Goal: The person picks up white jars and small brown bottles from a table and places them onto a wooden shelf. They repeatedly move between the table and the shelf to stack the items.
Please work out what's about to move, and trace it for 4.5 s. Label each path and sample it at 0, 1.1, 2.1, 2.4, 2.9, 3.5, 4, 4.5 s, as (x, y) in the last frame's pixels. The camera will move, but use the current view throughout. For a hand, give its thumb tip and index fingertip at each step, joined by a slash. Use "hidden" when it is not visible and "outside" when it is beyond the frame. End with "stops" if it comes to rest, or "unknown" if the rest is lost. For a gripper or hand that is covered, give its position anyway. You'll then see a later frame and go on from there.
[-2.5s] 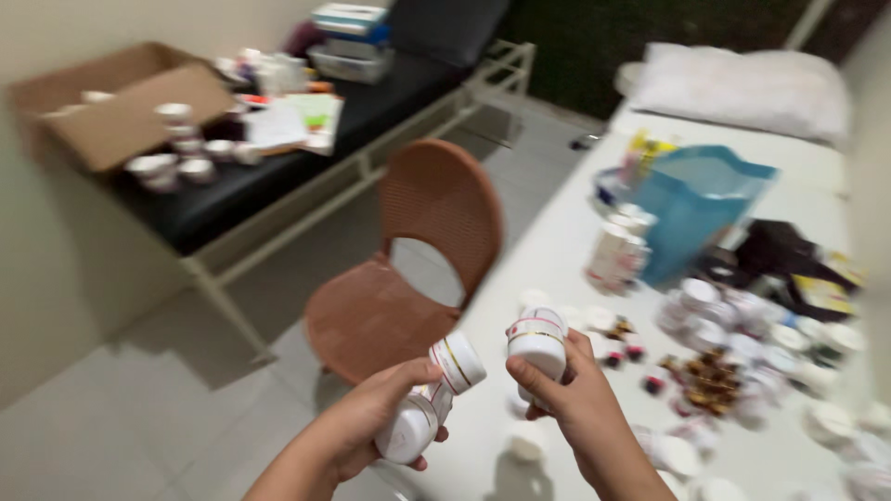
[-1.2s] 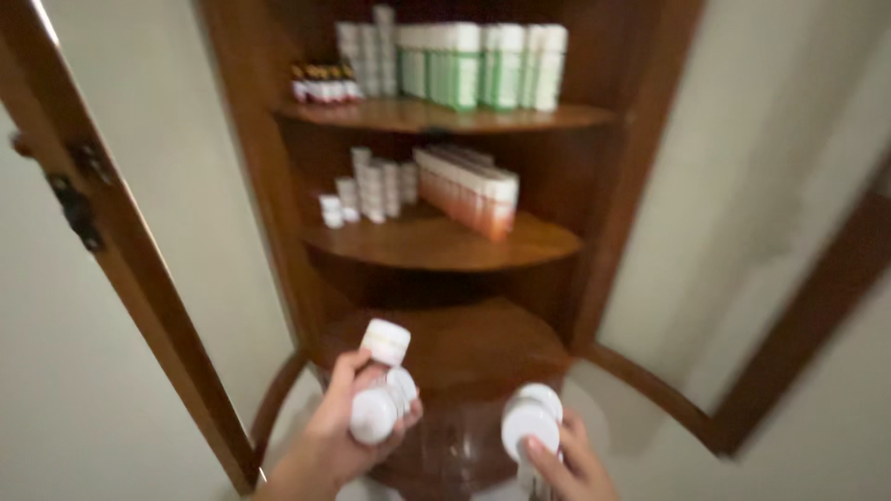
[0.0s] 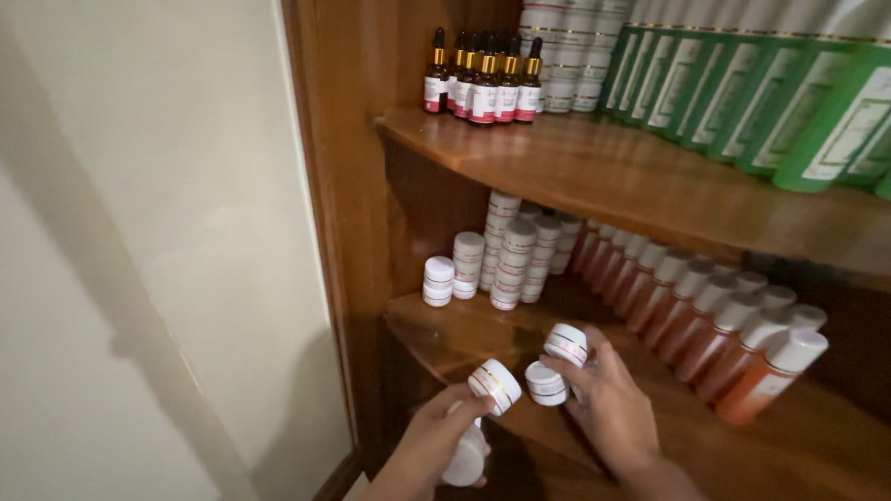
white jar with gold band: (494, 385) (475, 361) (423, 248) (424, 249) stops
white jar with gold band: (471, 422) (454, 396) (376, 357) (373, 355) (379, 360) (416, 352) (470, 390) (484, 411)
white jar with gold band: (464, 458) (445, 431) (376, 390) (373, 387) (374, 390) (401, 385) (454, 429) (468, 456)
white jar with gold band: hidden hidden hidden hidden (463, 281) (468, 311) (528, 366) (536, 379)
white jar with gold band: (565, 345) (589, 375) stops
left hand: (487, 399)/(492, 404) (458, 370)/(467, 379) (388, 340)/(390, 326) (381, 336)/(386, 324) (378, 337)/(386, 326) (391, 334)/(414, 321) (460, 369)/(488, 362) (483, 401)/(505, 382)
right hand: (567, 399)/(543, 353) (554, 355)/(560, 352) (417, 260)/(419, 237) (419, 258)/(419, 244) (447, 263)/(461, 256) (474, 277)/(462, 279) (556, 355)/(515, 349) (548, 384)/(536, 366)

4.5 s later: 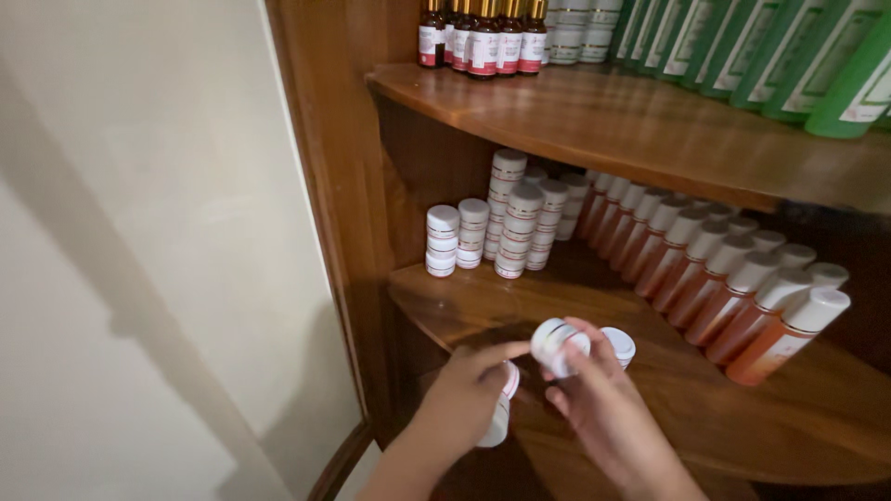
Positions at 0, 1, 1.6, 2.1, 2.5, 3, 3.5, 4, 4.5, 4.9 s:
white jar with gold band: (507, 380) (501, 394) (472, 372) (405, 323) (405, 320) (428, 311) (497, 332) (491, 290) (488, 197) (484, 195)
white jar with gold band: (491, 424) (485, 424) (461, 389) (400, 352) (396, 344) (399, 343) (460, 383) (458, 341) (436, 285) (443, 283)
white jar with gold band: (560, 347) (547, 367) (508, 333) (463, 191) (453, 204) stops
left hand: (506, 369)/(527, 350) (516, 352)/(521, 379) (491, 325)/(488, 323) (413, 297)/(420, 295) (398, 298)/(413, 290) (391, 289)/(429, 292) (462, 315)/(490, 334) (486, 295)/(470, 285) (417, 257)/(436, 262) (424, 270)/(447, 270)
right hand: (573, 351)/(559, 334) (534, 386)/(555, 346) (500, 337)/(511, 318) (458, 200)/(454, 163) (447, 210)/(441, 180) (440, 238)/(432, 215) (505, 308)/(489, 305) (495, 310)/(477, 266) (498, 208)/(481, 176) (488, 203)/(469, 175)

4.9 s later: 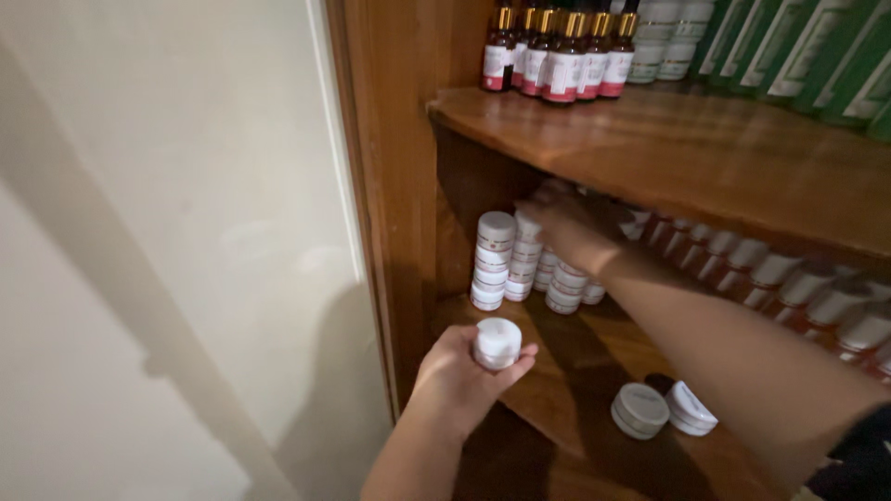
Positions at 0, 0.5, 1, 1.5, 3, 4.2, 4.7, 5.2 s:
white jar with gold band: (497, 342) (510, 358) (535, 373) (544, 322) (543, 308) stops
white jar with gold band: (639, 411) (639, 411) (639, 411) (639, 411) (674, 419) (661, 417) (567, 399) (566, 396)
white jar with gold band: (691, 409) (691, 409) (691, 409) (691, 409) (729, 434) (734, 412) (649, 387) (639, 387)
left hand: (474, 326)/(499, 323) (480, 344)/(534, 358) (503, 354)/(547, 373) (483, 317)/(475, 298) (689, 462)/(682, 387) (677, 435)/(652, 387) (593, 427)/(569, 371) (588, 417)/(564, 365)
right hand: (541, 238)/(517, 207) (540, 264)/(523, 251) (537, 399)/(522, 364) (540, 339)/(561, 317) (724, 468)/(746, 424) (780, 415)/(724, 382) (658, 409)/(651, 369) (631, 410)/(639, 371)

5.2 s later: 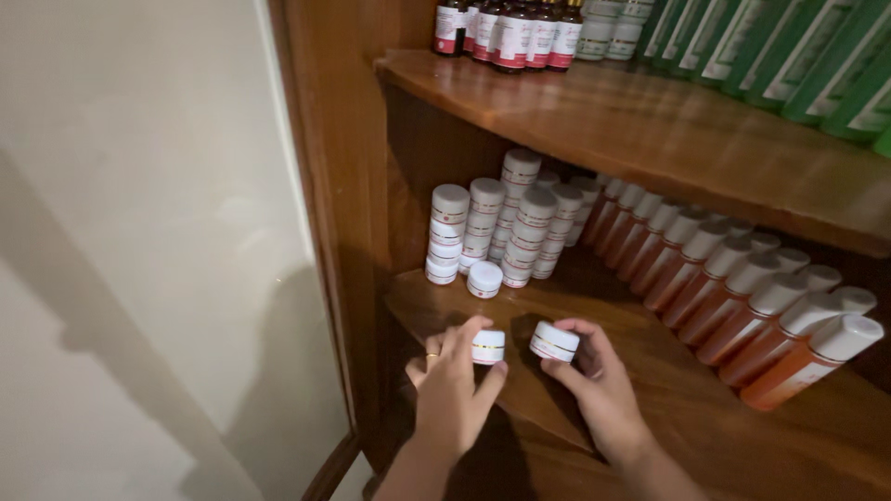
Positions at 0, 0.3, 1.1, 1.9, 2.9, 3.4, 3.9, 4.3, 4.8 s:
white jar with gold band: (486, 347) (494, 348) (462, 311) (454, 291) (411, 289) (416, 297) (416, 300) outside outside
white jar with gold band: (554, 342) (553, 340) (552, 336) (547, 333) (460, 277) (448, 291) hidden hidden hidden
left hand: (504, 366)/(486, 318) (513, 370)/(484, 308) (479, 344)/(438, 307) (458, 339)/(439, 285) (430, 299)/(391, 291) (432, 302)/(392, 304) (449, 304)/(405, 271) (626, 52)/outside outside
right hand: (545, 363)/(556, 329) (546, 358)/(556, 325) (544, 355)/(554, 323) (539, 354)/(549, 322) (457, 294)/(468, 265) (451, 310)/(448, 279) (459, 312)/(451, 279) (600, 38)/outside outside

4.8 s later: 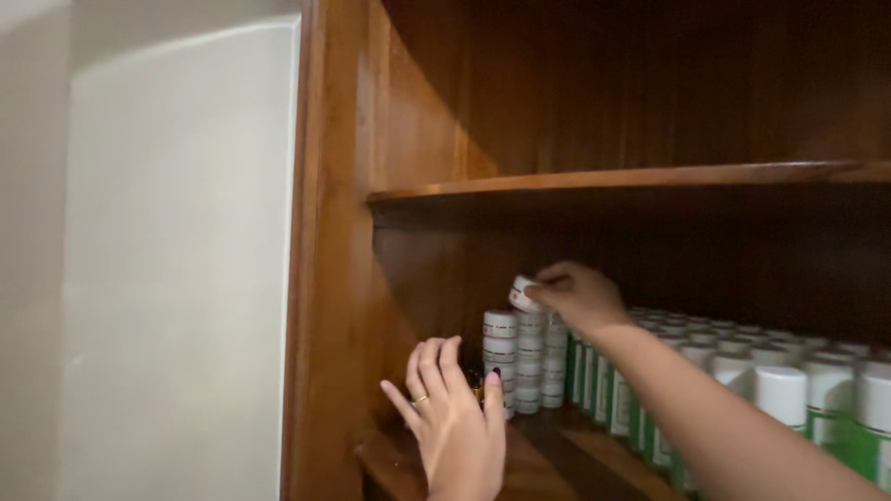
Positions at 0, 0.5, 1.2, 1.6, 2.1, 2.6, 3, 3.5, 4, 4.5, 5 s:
left hand: (492, 374)/(452, 333) (487, 369)/(448, 338) (482, 368)/(445, 342) (516, 385)/(478, 354) unknown
right hand: (528, 291)/(541, 277) (516, 291)/(527, 278) (505, 284)/(523, 269) (557, 310)/(562, 290) unknown

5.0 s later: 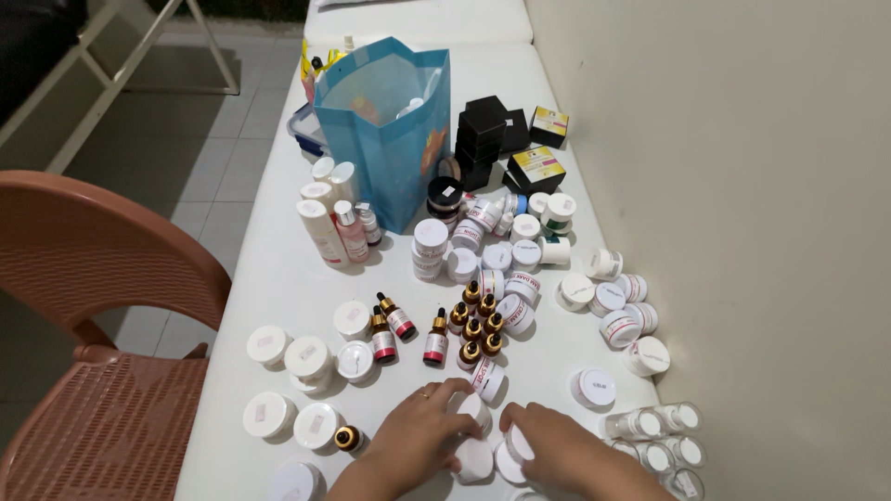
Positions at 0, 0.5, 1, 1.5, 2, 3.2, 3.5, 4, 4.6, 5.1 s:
white jar with red lettering: (594, 388) (594, 388) (565, 383) (559, 388) hidden (535, 413) stops
white jar with red lettering: (519, 441) (508, 405) (508, 423) hidden hidden hidden hidden hidden hidden hidden
white jar with red lettering: (471, 413) (474, 424) (447, 431) (418, 438) (418, 438) (418, 438) (418, 438) hidden hidden hidden
bunch of white jars: (622, 309) (622, 309) (622, 309) (622, 309) (622, 309) (589, 301) (585, 302) (590, 312) (591, 319) (582, 305)
left hand: (454, 472)/(475, 437) (449, 482)/(461, 446) (501, 410)/(500, 401) (558, 389)/(540, 374) (516, 411)/(533, 391) (529, 395)/(525, 358) (531, 392)/(541, 373) (512, 356)/(523, 349) (461, 320)/(455, 307) (488, 328)/(473, 292)
right hand: (529, 467)/(509, 428) (501, 424)/(507, 386) (567, 409)/(549, 368) (601, 414)/(572, 357) (680, 447)/(679, 443) (569, 353)/(574, 286) (569, 375)/(558, 299) (574, 380)/(567, 311) (566, 367)/(575, 324) (561, 346)/(562, 315)

